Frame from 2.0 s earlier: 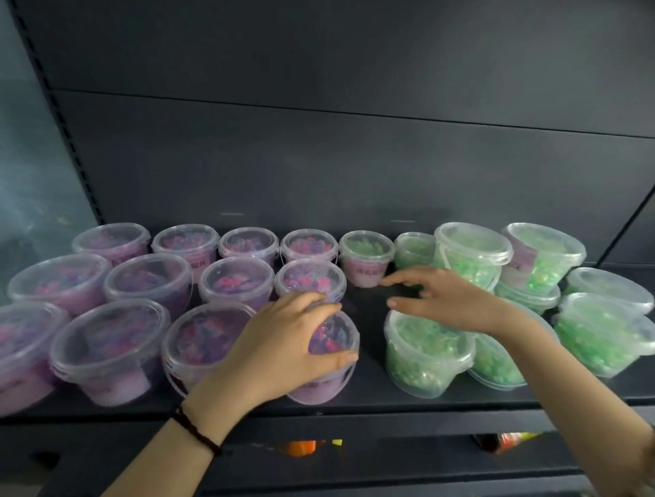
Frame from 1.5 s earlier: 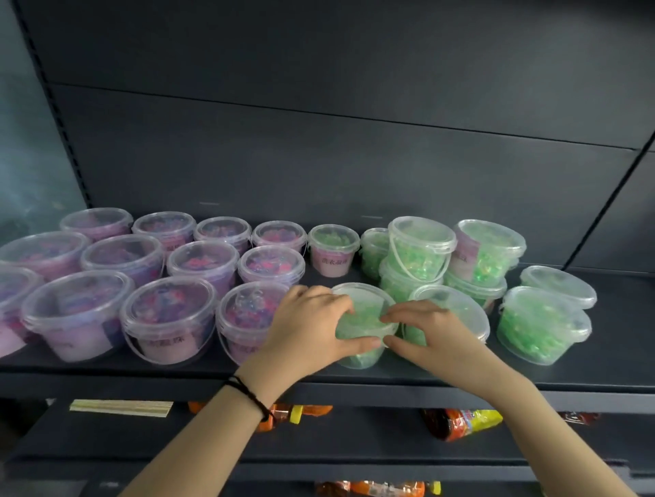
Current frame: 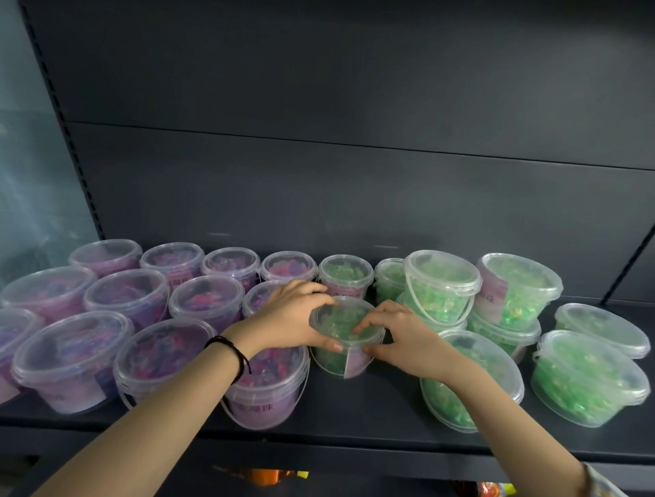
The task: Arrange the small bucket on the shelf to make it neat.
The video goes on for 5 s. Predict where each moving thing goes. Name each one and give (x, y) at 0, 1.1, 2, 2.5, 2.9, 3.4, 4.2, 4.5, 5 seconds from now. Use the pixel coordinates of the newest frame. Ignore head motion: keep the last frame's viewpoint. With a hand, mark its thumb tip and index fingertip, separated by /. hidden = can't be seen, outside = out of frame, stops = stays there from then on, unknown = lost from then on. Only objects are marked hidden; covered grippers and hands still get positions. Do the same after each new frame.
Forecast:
small bucket of green pods: (345, 336) (344, 307) stops
small bucket of green pods: (473, 381) (468, 391) (361, 384) (360, 386) (363, 383) (363, 390) (357, 382) stops
small bucket of green pods: (440, 287) (440, 287) (440, 287) (439, 286) (445, 282) (477, 386) (475, 401) (449, 389) (453, 391)
left hand: (345, 349)/(343, 300) (359, 354)/(347, 311) (371, 420)/(340, 368) (384, 409)/(379, 345) (391, 409)/(383, 350) (415, 377)/(385, 355) (530, 446)/(475, 384) (440, 400)/(444, 365) (481, 424)/(435, 370)
right hand: (362, 351)/(352, 331) (481, 401)/(459, 365) (369, 411)/(382, 368) (425, 310)/(473, 267) (426, 295)/(465, 268) (487, 420)/(499, 363) (517, 375)/(487, 363) (494, 397)/(483, 382) (443, 330)/(429, 302)

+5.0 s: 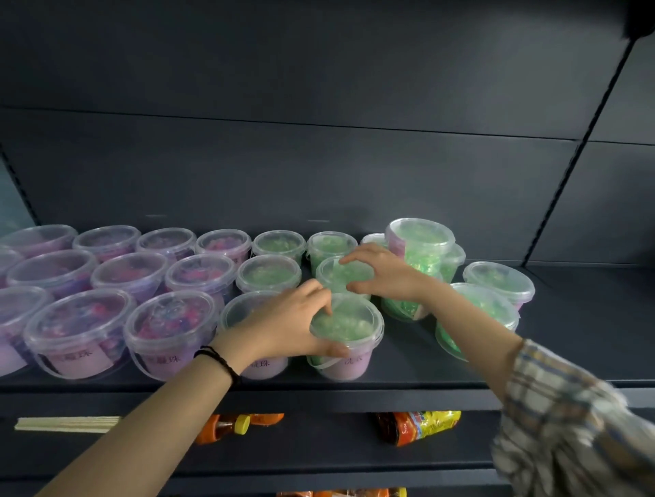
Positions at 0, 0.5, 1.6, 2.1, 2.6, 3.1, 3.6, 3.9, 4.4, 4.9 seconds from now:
left hand: (353, 355)/(329, 318) (351, 351)/(329, 317) (342, 300)/(334, 291) (340, 300)/(327, 279) (335, 297)/(324, 283) (327, 296)/(325, 281) (328, 296)/(326, 280) (327, 298)/(326, 279) (326, 296)/(325, 280) (336, 309)/(335, 286)
right hand: (346, 286)/(337, 264) (317, 274)/(334, 258) (315, 254)/(346, 266) (339, 252)/(353, 266) (316, 252)/(326, 231) (312, 250)/(320, 229) (315, 243)/(335, 232) (307, 245)/(334, 238) (314, 227)/(342, 236) (355, 307)/(347, 278)

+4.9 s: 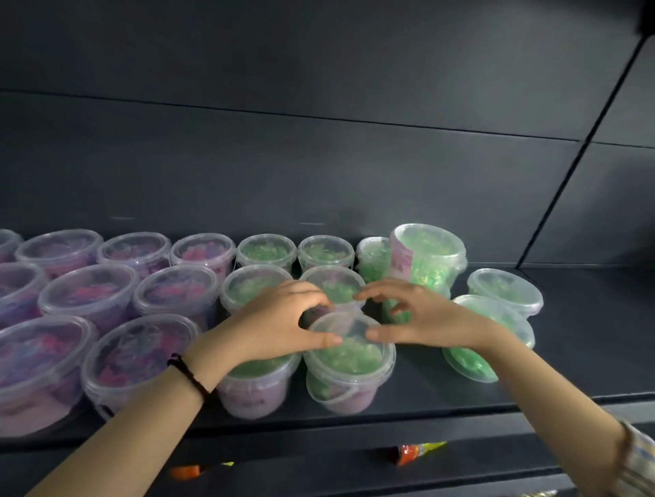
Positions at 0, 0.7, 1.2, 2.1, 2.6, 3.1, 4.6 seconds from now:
small bucket of green pods: (349, 363) (347, 360) (353, 363) (335, 351) stops
small bucket of green pods: hidden (485, 344) (467, 357) (447, 359) (449, 358) (446, 359) (434, 352)
small bucket of green pods: (426, 257) (426, 257) (426, 257) (426, 257) (421, 260) (548, 327) (516, 354)
small bucket of green pods: (404, 310) (404, 310) (404, 310) (404, 310) (404, 310) (404, 310) (427, 293)
left hand: (344, 339)/(337, 306) (377, 384)/(350, 309) (413, 382)/(377, 297) (455, 385)/(448, 343) (474, 379)/(434, 351) (475, 378)/(439, 354) (444, 296)/(430, 282)
right hand: (364, 334)/(351, 298) (463, 339)/(472, 308) (498, 334)/(489, 316) (464, 377)/(465, 344) (413, 263)/(439, 227) (575, 351)/(571, 309) (508, 323)/(492, 300)

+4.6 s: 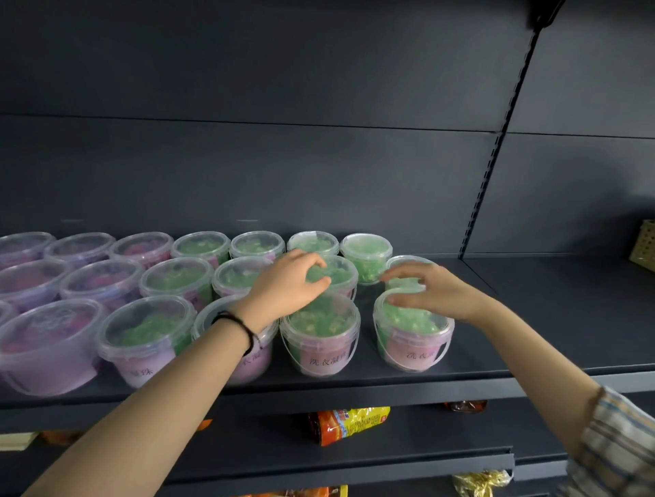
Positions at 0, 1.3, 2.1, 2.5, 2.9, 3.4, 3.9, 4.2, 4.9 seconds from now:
small bucket of green pods: (333, 277) (314, 274) stops
left hand: (330, 276)/(326, 264) (310, 244)/(305, 222) (320, 258)/(309, 240) (308, 229)/(291, 235) (315, 245)/(303, 235) (330, 246)/(321, 235) (329, 257)/(325, 238) stops
right hand: (386, 298)/(376, 279) (331, 247)/(342, 229) (320, 242)/(331, 237) (312, 253)/(323, 232) (328, 254)/(331, 223) (359, 255)/(374, 235) (357, 261)/(351, 234) (350, 234)/(380, 242) (354, 253)/(372, 235)

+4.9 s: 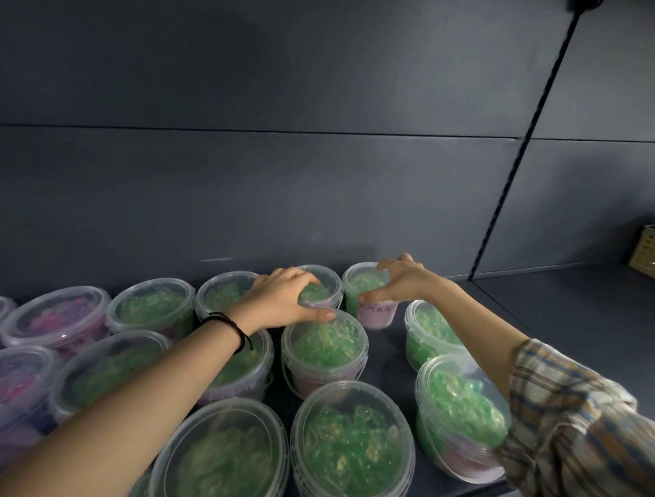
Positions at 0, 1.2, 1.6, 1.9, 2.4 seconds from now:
small bucket of green pods: (353, 443) (353, 443) (353, 443) (353, 443) (357, 471)
small bucket of green pods: (434, 332) (396, 341) (398, 350) (397, 349) (407, 351)
left hand: (336, 313)/(319, 281) (382, 442)/(331, 345) (381, 441)/(328, 347) (383, 439)/(329, 347) outside/(365, 399)
right hand: (361, 298)/(377, 268) (389, 348)/(397, 310) (388, 350)/(395, 340) (385, 349)/(404, 325) (464, 381)/(459, 350)

